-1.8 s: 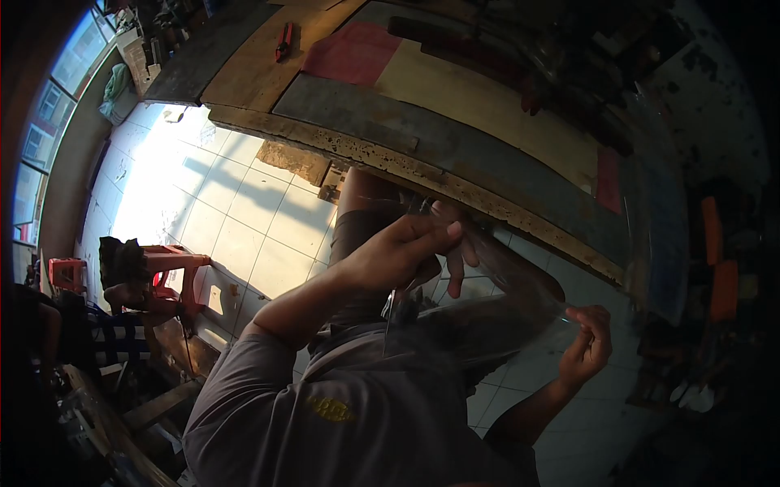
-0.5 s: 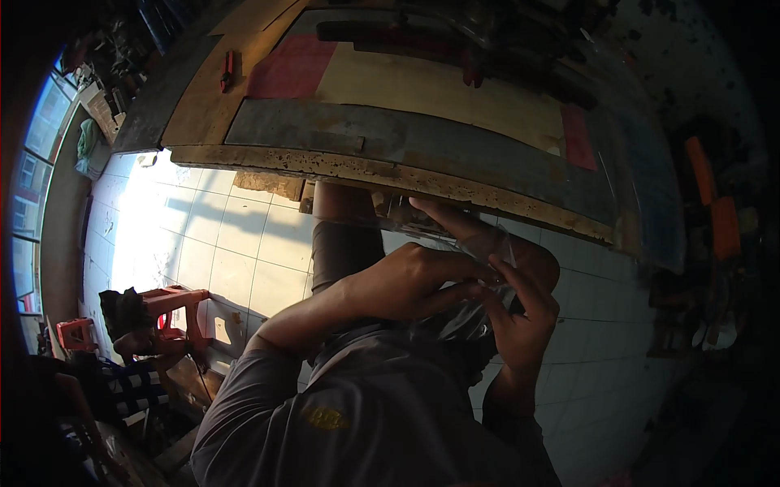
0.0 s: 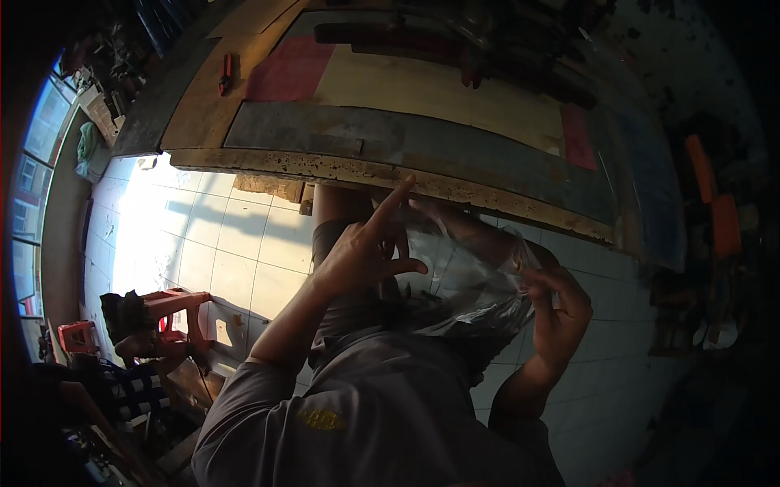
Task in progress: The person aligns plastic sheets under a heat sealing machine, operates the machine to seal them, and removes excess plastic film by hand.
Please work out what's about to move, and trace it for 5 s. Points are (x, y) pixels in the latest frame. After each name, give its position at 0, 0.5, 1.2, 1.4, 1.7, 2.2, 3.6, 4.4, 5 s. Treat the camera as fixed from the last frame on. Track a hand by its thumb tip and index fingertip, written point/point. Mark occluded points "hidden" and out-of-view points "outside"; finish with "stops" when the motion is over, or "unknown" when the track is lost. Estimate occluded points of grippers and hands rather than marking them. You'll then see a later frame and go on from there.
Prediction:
clear plastic sheet: (466, 282) (487, 285) (480, 282) (482, 286) (546, 312) (583, 356) (444, 290) (448, 290) (445, 278)
left hand: (421, 269)/(408, 185) (393, 238)/(398, 211) (398, 216)/(403, 183) (389, 251)/(411, 212) (429, 297)/(456, 264) (536, 297)/(546, 262) (457, 243)/(463, 244) (474, 280)/(481, 272) (461, 238)/(486, 224)
right hand: (529, 283)/(532, 274) (616, 302)/(604, 289) (609, 266)/(596, 263) (618, 278)/(605, 276) (663, 359)/(642, 346) unknown

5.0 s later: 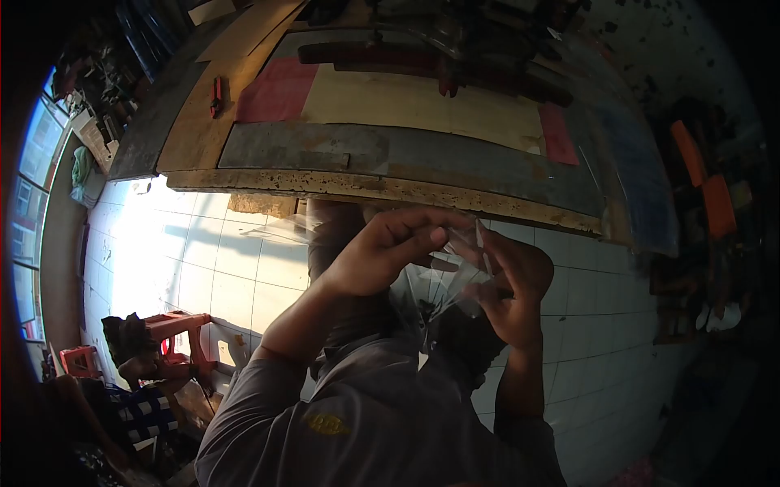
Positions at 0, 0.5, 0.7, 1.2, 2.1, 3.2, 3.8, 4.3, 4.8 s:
clear plastic sheet: (433, 278) (470, 283) (461, 289) (451, 292) (475, 283) (447, 217) (440, 190) (443, 193) (441, 239)
left hand: (444, 237)/(467, 223) (453, 247)/(471, 227) (463, 263)/(485, 240) (456, 269)/(457, 238) (414, 258)/(396, 247) (373, 143)/(369, 134) (373, 150)/(367, 120) (375, 153)/(368, 126) (435, 197)/(432, 146)
right hand: (463, 291)/(488, 235) (530, 261)/(534, 229) (483, 276)/(494, 229) (486, 257)/(485, 238) (548, 232)/(549, 220) (548, 164)/(540, 167) (543, 169)/(535, 172) (541, 168)/(532, 160) (480, 203)/(481, 176)

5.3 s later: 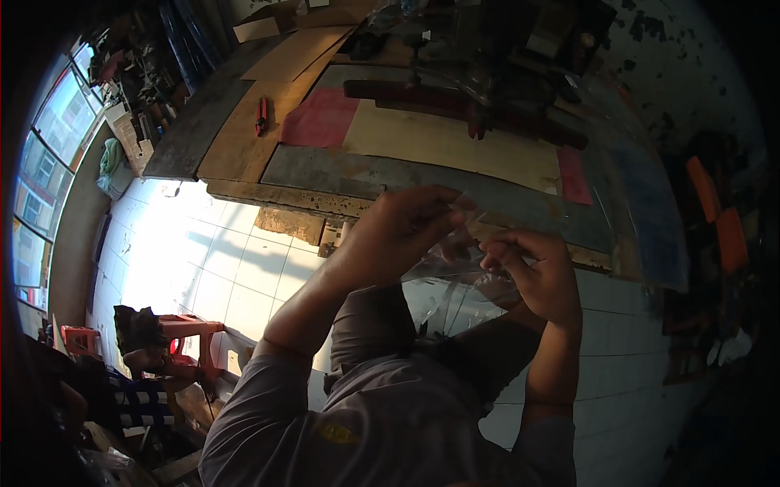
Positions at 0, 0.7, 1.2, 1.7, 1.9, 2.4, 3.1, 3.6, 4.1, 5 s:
clear plastic sheet: (461, 274) (464, 274) (440, 239) (435, 239) (447, 235) (460, 233) (457, 232) (465, 220) (465, 207) (472, 198)
left hand: (461, 221)/(465, 205) (461, 220)/(463, 217) (381, 154)/(389, 150) (357, 145)/(366, 140) (359, 150)/(368, 146) (370, 158)/(376, 157) (366, 162)/(371, 160) (393, 149)/(391, 147) (402, 134)/(400, 131) (407, 128)/(407, 124)
right hand: (492, 250)/(485, 247) (493, 253)/(488, 246) (512, 262)/(519, 235) (521, 249)/(521, 243) (536, 238)/(536, 236) (554, 223)/(560, 224) (552, 219)/(562, 207) (550, 175)/(554, 169) (528, 159)/(529, 155) (542, 161)/(532, 147)

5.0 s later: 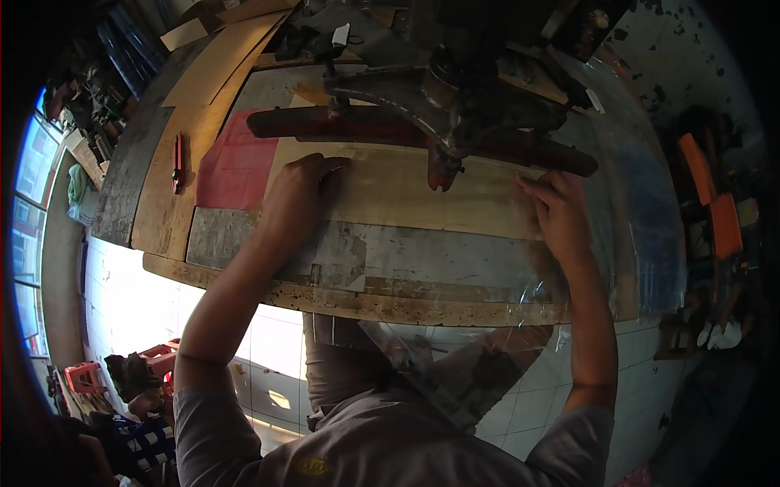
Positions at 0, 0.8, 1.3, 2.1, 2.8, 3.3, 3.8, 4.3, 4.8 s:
clear plastic sheet: (436, 265) (434, 259) (439, 250) (440, 252) (440, 252) (442, 251) (436, 246) (443, 257) (444, 252)
left hand: (340, 172)/(341, 162) (346, 197)/(345, 167) (360, 214)/(349, 171) (343, 220)/(347, 173) (344, 214)/(345, 174) (343, 213)/(344, 173) (344, 211)/(346, 175) (346, 209)/(350, 172) (349, 205)/(349, 173)

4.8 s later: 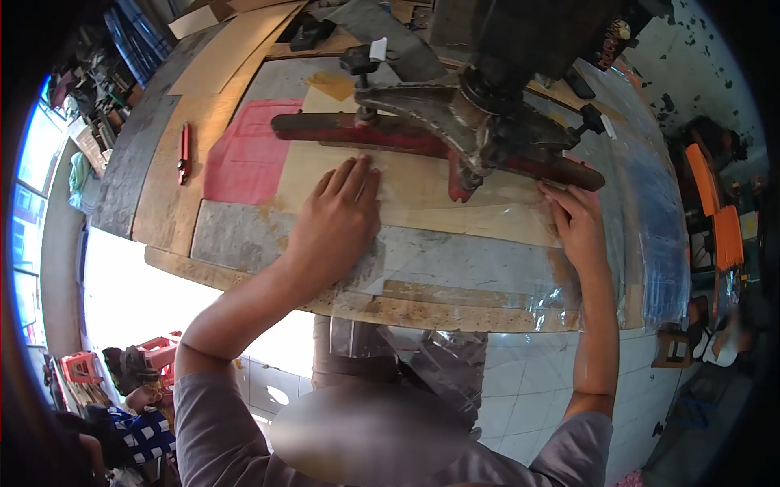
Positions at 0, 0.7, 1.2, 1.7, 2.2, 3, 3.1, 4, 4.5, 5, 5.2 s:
clear plastic sheet: (461, 256) (466, 251) (468, 251) (480, 254) (485, 258) (466, 262) stops
left hand: (370, 205)/(371, 172) (368, 209)/(376, 170) (371, 211)/(378, 171) (372, 213)/(378, 177) (304, 307)/(289, 270) (310, 300)/(283, 288) stops
right hand: (554, 203)/(546, 184) (550, 197)/(543, 183) (553, 199)/(544, 183) (564, 210)/(557, 200) (607, 303)/(610, 285) (573, 337)/(607, 321) stops

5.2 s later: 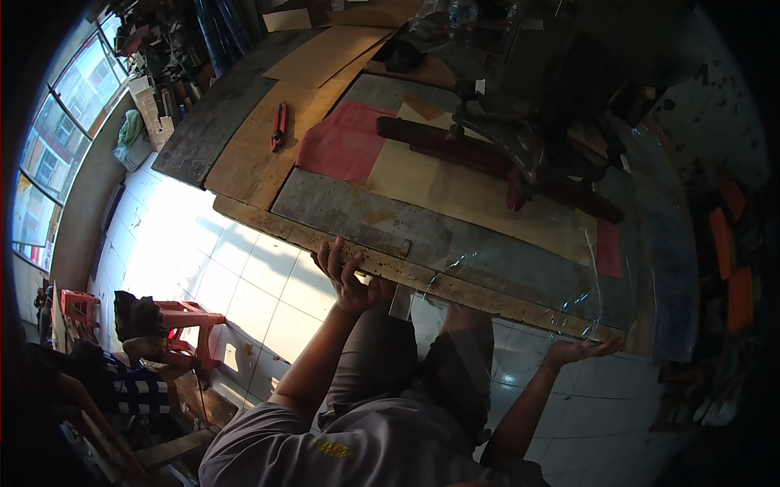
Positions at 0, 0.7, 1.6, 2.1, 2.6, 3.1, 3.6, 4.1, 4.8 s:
clear plastic sheet: (512, 259) (512, 259) (501, 252) (536, 320) (501, 347) (463, 346) (282, 392) (415, 347) (443, 400)
left hand: (375, 274)/(356, 253) (376, 273)/(356, 253) (372, 280)/(358, 253) (469, 360)/(473, 325) (491, 413)/(514, 389) (475, 441)/(477, 437) (259, 465)/(242, 447) (378, 324)/(361, 318) (462, 404)/(480, 398)
right hand: (588, 345)/(617, 335) (588, 345)/(618, 335) (598, 290)/(600, 279) (585, 397)/(594, 370) (533, 444)/(562, 397) (473, 457)/(518, 391) (465, 430)/(438, 382) (499, 406)/(505, 391) (464, 415)/(494, 381)

